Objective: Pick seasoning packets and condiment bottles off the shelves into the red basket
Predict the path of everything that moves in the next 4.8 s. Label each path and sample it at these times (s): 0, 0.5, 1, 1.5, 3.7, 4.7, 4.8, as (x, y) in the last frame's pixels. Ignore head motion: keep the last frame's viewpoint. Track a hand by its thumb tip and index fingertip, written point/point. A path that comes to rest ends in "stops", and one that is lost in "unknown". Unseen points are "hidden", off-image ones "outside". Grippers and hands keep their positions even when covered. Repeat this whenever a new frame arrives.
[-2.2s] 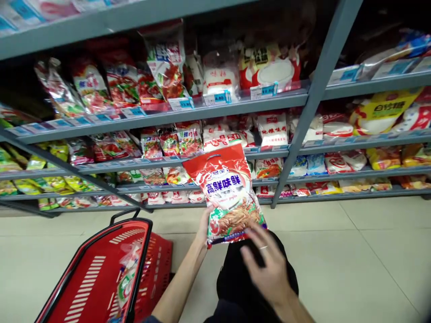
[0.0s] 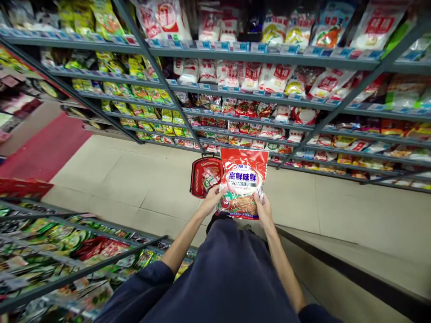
red-topped seasoning packet with blue lettering: (242, 183) (190, 182) (168, 175) (174, 179) (231, 160) (223, 167) (223, 168)
red shopping basket: (207, 177) (207, 177) (207, 177) (207, 177) (179, 188) (164, 201) (164, 201)
left hand: (228, 188)/(231, 187) (175, 183)/(179, 186) (152, 178)/(162, 181) (161, 190)/(177, 191) (179, 168)/(177, 170) (217, 166)/(219, 167) (218, 167)/(219, 169)
right hand: (256, 196)/(253, 193) (196, 187)/(202, 186) (174, 179)/(183, 174) (173, 182)/(181, 180) (231, 162)/(234, 160) (225, 170)/(226, 168) (226, 171)/(226, 169)

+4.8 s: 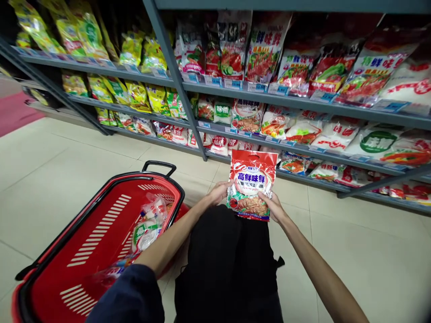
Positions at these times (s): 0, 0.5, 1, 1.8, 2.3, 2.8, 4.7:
red-topped seasoning packet with blue lettering: (251, 184) (249, 183) (246, 127) (247, 119) (247, 121) (248, 114) (248, 116)
left hand: (236, 180)/(237, 184) (240, 184)/(242, 184) (235, 139)/(233, 132) (238, 117)/(236, 114) (239, 125)/(235, 120) (239, 115)/(241, 107) (238, 135)/(234, 137)
right hand: (259, 193)/(257, 187) (256, 197)/(258, 188) (249, 140)/(255, 132) (252, 123)/(258, 122) (248, 126)/(259, 121) (252, 119)/(257, 108) (246, 139)/(249, 143)

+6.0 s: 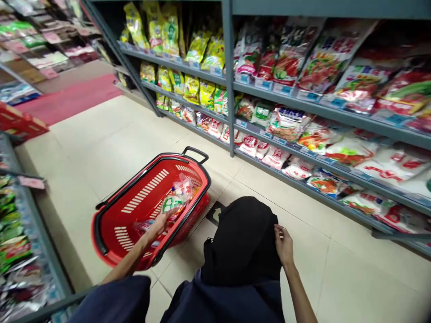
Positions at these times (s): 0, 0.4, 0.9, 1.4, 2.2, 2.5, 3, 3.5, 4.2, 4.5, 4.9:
red and white seasoning packet with multicolored lettering: hidden (182, 177) (269, 173) (275, 184) (294, 174) (297, 171) (309, 160) (380, 77) (362, 76) (366, 77) (368, 75)
left hand: (172, 219)/(177, 212) (172, 173)/(172, 164) (250, 181)/(246, 180) (266, 190)/(255, 186) (284, 170)/(269, 171) (288, 167)/(273, 168) (293, 167)/(280, 164) (343, 100)/(344, 88) (339, 93)/(338, 82) (359, 91)/(375, 77) (355, 93)/(371, 79)
right hand: (275, 228)/(273, 226) (280, 204)/(272, 197) (282, 189)/(278, 177) (303, 192)/(285, 187) (328, 183)/(308, 181) (323, 179)/(308, 178) (329, 177)/(319, 172) (364, 101)/(388, 85) (366, 96)/(385, 64) (369, 95)/(380, 76) (367, 98)/(377, 77)

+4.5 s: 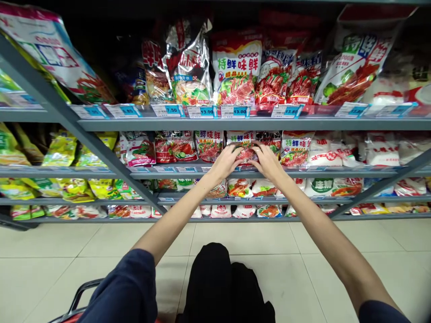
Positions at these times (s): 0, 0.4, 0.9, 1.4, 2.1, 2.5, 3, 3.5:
left hand: (243, 160)/(246, 150) (241, 163)/(244, 152) (240, 161)/(244, 150) (241, 157)/(243, 152) outside (224, 179)/(224, 171) (227, 165)/(227, 168) (233, 166)/(233, 169)
right hand: (250, 161)/(248, 149) (249, 163)/(246, 150) (249, 163)/(246, 146) (250, 160)/(248, 147) (238, 166)/(239, 165) (238, 169)/(238, 166) (241, 165)/(241, 167) (247, 167)/(246, 167)

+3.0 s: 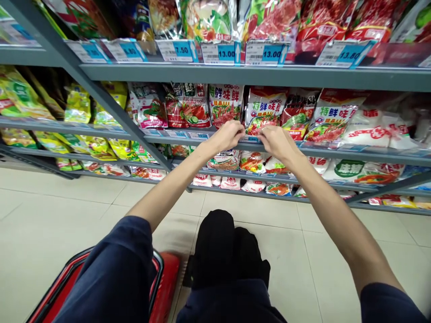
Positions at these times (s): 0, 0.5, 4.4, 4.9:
right hand: (259, 136)/(258, 138) (266, 138)/(265, 139) (191, 164)/(187, 150) (197, 166)/(198, 158)

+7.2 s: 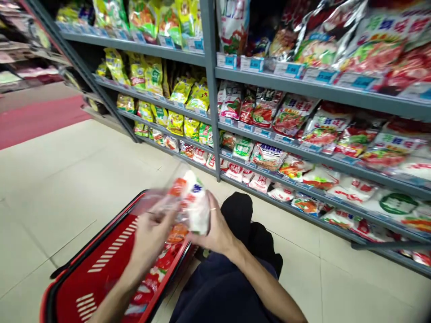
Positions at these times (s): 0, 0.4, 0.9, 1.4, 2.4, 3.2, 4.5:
clear white seasoning packet with orange shrimp picture: (183, 203) (291, 202) (317, 235) (289, 268) (305, 248) (296, 269) (265, 280)
left hand: (179, 209)/(183, 200) (247, 201)/(253, 196) (292, 256)/(280, 230) (278, 257)/(277, 237) (294, 258)/(284, 247) (291, 299)/(279, 263) (260, 287)/(259, 264)
right hand: (195, 234)/(211, 193) (293, 217)/(275, 203) (300, 246)/(290, 229) (286, 274)/(283, 258) (310, 270)/(302, 250) (307, 293)/(294, 275) (283, 294)/(276, 261)

